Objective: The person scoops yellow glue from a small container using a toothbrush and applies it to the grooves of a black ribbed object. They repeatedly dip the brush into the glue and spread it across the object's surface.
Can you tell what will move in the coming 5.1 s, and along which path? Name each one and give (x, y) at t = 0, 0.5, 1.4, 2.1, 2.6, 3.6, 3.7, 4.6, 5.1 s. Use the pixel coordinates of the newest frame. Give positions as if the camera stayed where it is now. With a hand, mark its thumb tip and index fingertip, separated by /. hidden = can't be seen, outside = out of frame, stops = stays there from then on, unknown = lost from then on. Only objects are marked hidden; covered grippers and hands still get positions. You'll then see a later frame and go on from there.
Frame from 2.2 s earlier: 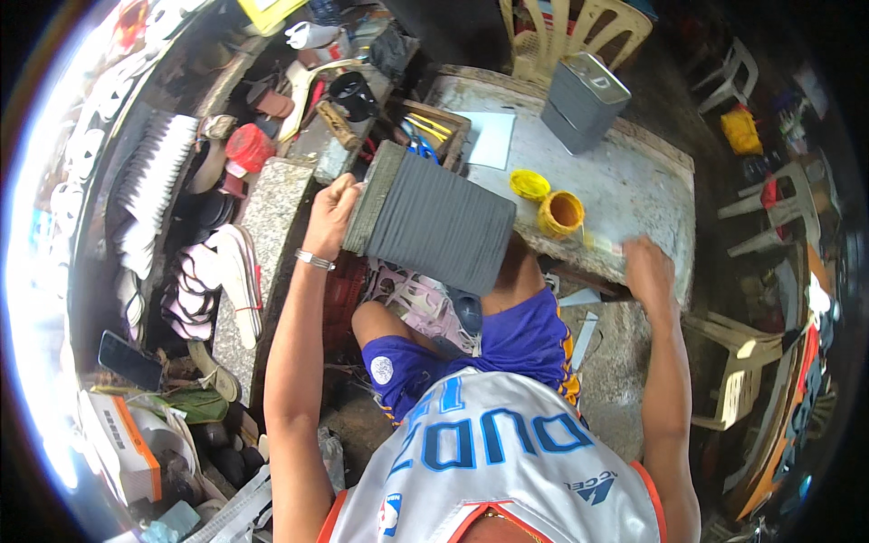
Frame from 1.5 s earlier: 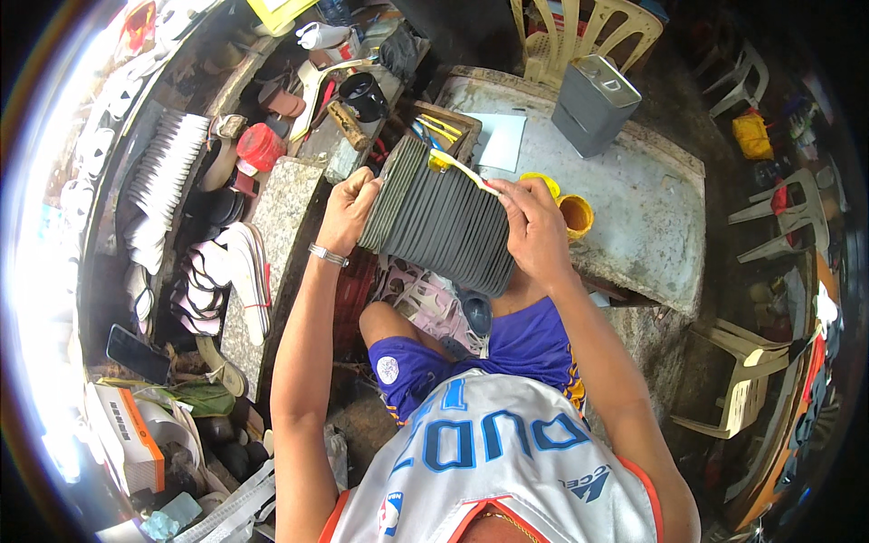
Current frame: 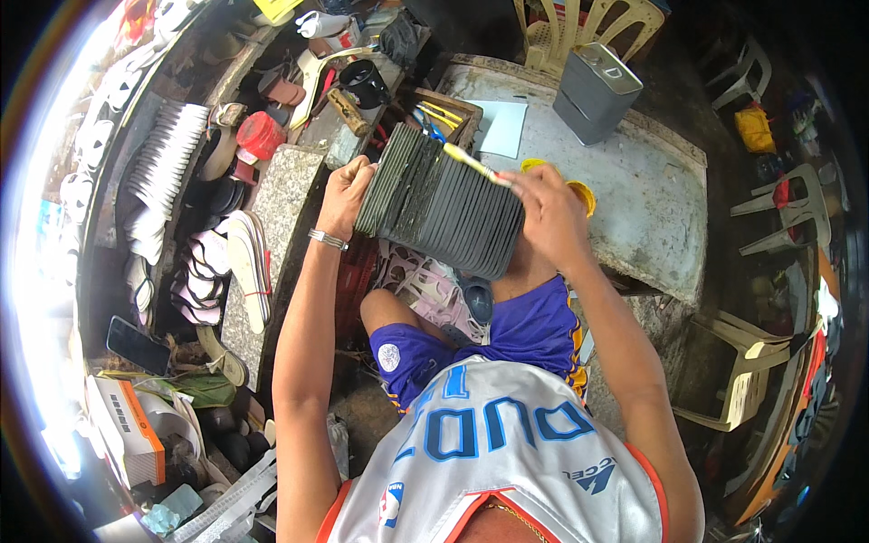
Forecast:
white and red toothbrush: (479, 167) (479, 159) (557, 196) (600, 170) (618, 193) (452, 296) (465, 251) (485, 209) (459, 253)
left hand: (375, 161)/(359, 185) (374, 160)/(358, 184) (366, 162)/(358, 181) (361, 161)/(370, 172) (367, 161)/(373, 173) (371, 155)/(375, 169) (371, 153)/(376, 168) (379, 149)/(376, 165) (384, 144)/(381, 162)
right hand: (521, 194)/(503, 177) (521, 188)/(501, 169) (597, 235)/(586, 215) (627, 202)/(619, 191) (646, 220)/(640, 212) (508, 291)/(481, 287) (521, 265)/(498, 255) (529, 233)/(510, 217) (509, 266)/(485, 257)

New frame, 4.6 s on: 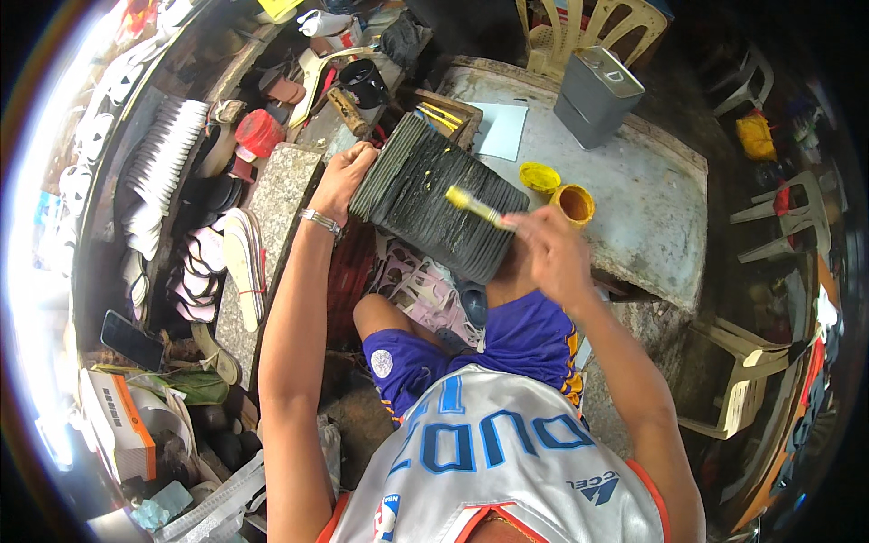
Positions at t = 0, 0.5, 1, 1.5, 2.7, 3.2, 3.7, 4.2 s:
white and red toothbrush: (482, 210) (454, 255) (583, 204) (603, 225) (508, 210) (530, 209) (582, 199) (597, 176)
left hand: (377, 148)/(373, 164) (382, 144)/(378, 162) (367, 150)/(375, 162) (365, 152)/(368, 168) (368, 147)/(373, 163) (367, 147)/(370, 161) (364, 146)/(371, 158) (358, 149)/(366, 161)
right hand: (526, 236)/(507, 220) (505, 269)/(480, 260) (611, 214)/(603, 208) (635, 237)/(625, 225) (550, 252)/(536, 230) (562, 245)/(553, 226) (615, 230)/(607, 218) (627, 205)/(618, 198)

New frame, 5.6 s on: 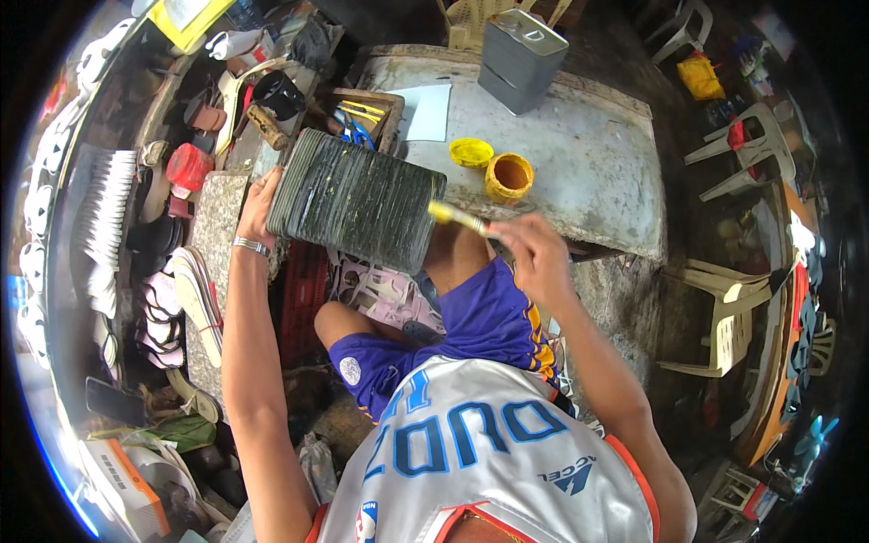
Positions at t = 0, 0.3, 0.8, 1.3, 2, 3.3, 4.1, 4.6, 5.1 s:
white and red toothbrush: (464, 220) (454, 236) (443, 239) (435, 288) (425, 250) (531, 137) (422, 140) (337, 161) (314, 267)
left hand: (280, 167)/(290, 172) (278, 169)/(288, 175) (280, 164)/(289, 172) (283, 160)/(292, 168) (292, 150)/(302, 159) (285, 146)/(282, 174) (294, 149)/(299, 173) (284, 168)/(298, 187) (288, 175)/(299, 194)
right hand: (508, 240)/(495, 228) (489, 250)/(479, 243) (480, 249)/(469, 242) (476, 293)/(462, 285) (476, 263)/(461, 250) (567, 163)/(556, 151) (480, 164)/(463, 148) (380, 174)/(366, 163) (369, 263)/(337, 262)

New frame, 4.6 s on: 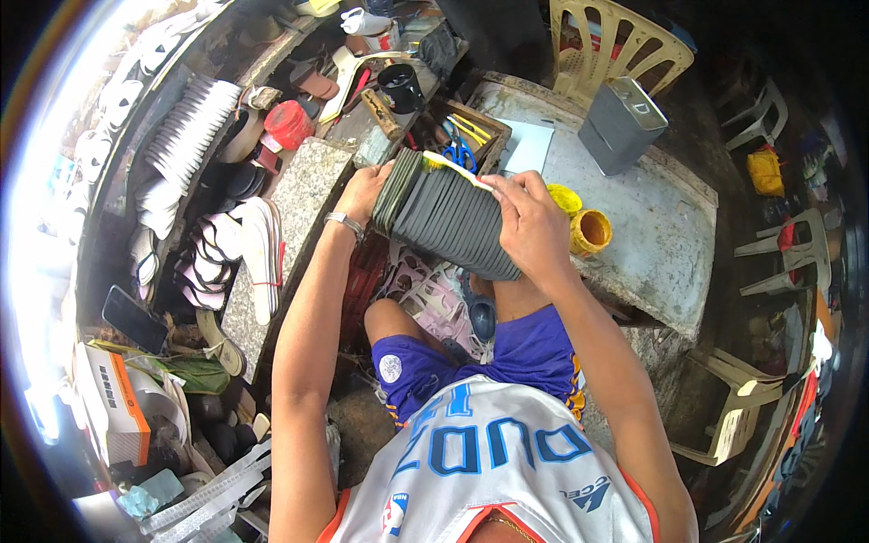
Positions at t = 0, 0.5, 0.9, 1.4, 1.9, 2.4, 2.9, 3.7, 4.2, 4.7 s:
white and red toothbrush: (462, 171) (414, 261) (422, 230) (453, 186) (430, 225) (531, 207) (595, 233) (609, 216) (487, 185) (500, 200)
left hand: (391, 158)/(396, 181) (391, 166)/(392, 187) (392, 166)/(394, 189) (390, 167)/(395, 190) (387, 168)/(396, 190) (382, 172)/(393, 181) (377, 171)/(389, 177) (383, 164)/(391, 182) (387, 157)/(390, 173) (388, 155)/(393, 171)
right hand: (497, 196)/(487, 182) (466, 273)/(439, 263) (480, 248)/(451, 238) (497, 211)/(481, 198) (492, 249)/(467, 237) (583, 239)/(568, 226) (615, 241)/(610, 239) (644, 245)/(635, 236) (524, 214)/(515, 202) (533, 231)/(522, 217)

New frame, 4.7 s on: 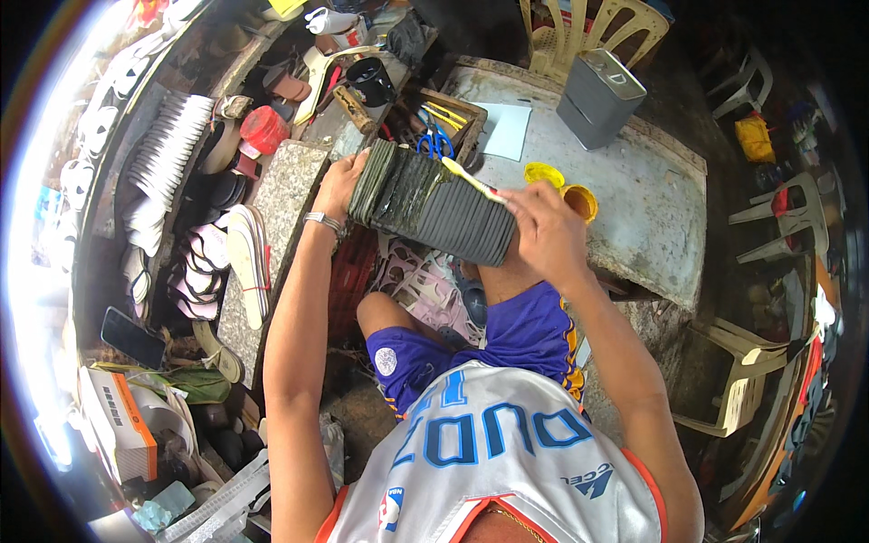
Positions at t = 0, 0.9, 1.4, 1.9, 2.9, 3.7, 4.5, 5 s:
white and red toothbrush: (474, 182) (461, 251) (470, 244) (579, 210) (541, 191) (510, 208) (529, 203) (518, 259)
right hand: (511, 210)/(499, 198) (517, 257)/(493, 254) (533, 261)/(513, 252) (600, 214)/(595, 209) (584, 221)/(572, 205) (549, 236)/(534, 223) (559, 239)/(549, 221) (560, 276)/(544, 266)

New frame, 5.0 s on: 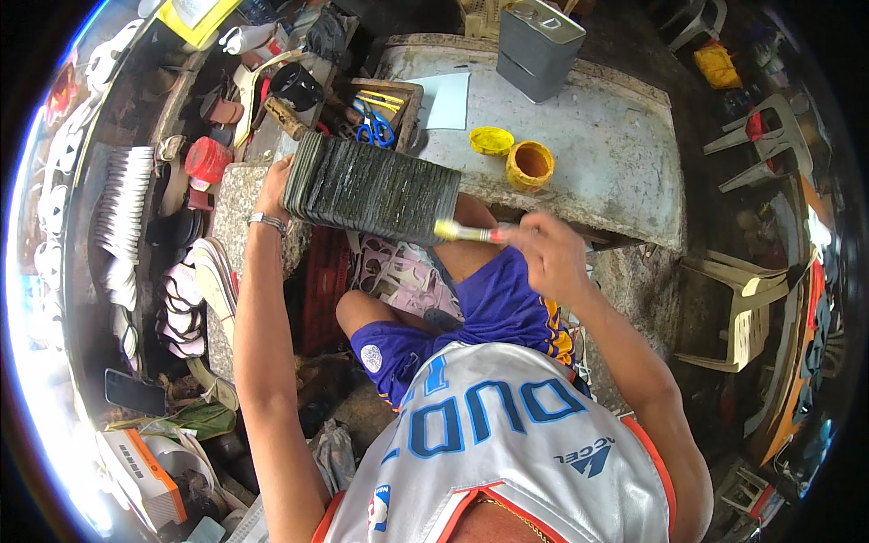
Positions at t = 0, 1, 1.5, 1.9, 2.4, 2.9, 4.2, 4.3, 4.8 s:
white and red toothbrush: (472, 233) (473, 203) (478, 236) (445, 200) (503, 165) (542, 162) (528, 138) (476, 111) (359, 131)
left hand: (306, 156)/(315, 156) (308, 152)/(316, 153) (309, 157)/(318, 157) (304, 149)/(313, 152) (302, 136)/(312, 143) (302, 133)/(294, 144) (301, 146)/(316, 143) (303, 144)/(315, 142) (288, 159)/(300, 155)
right hand: (521, 243)/(501, 236) (520, 219)/(505, 208) (519, 249)/(507, 239) (465, 239)/(451, 236) (507, 191)/(488, 191) (572, 186)/(571, 182) (574, 165)/(566, 156) (532, 144)/(520, 129) (400, 139)/(389, 133)

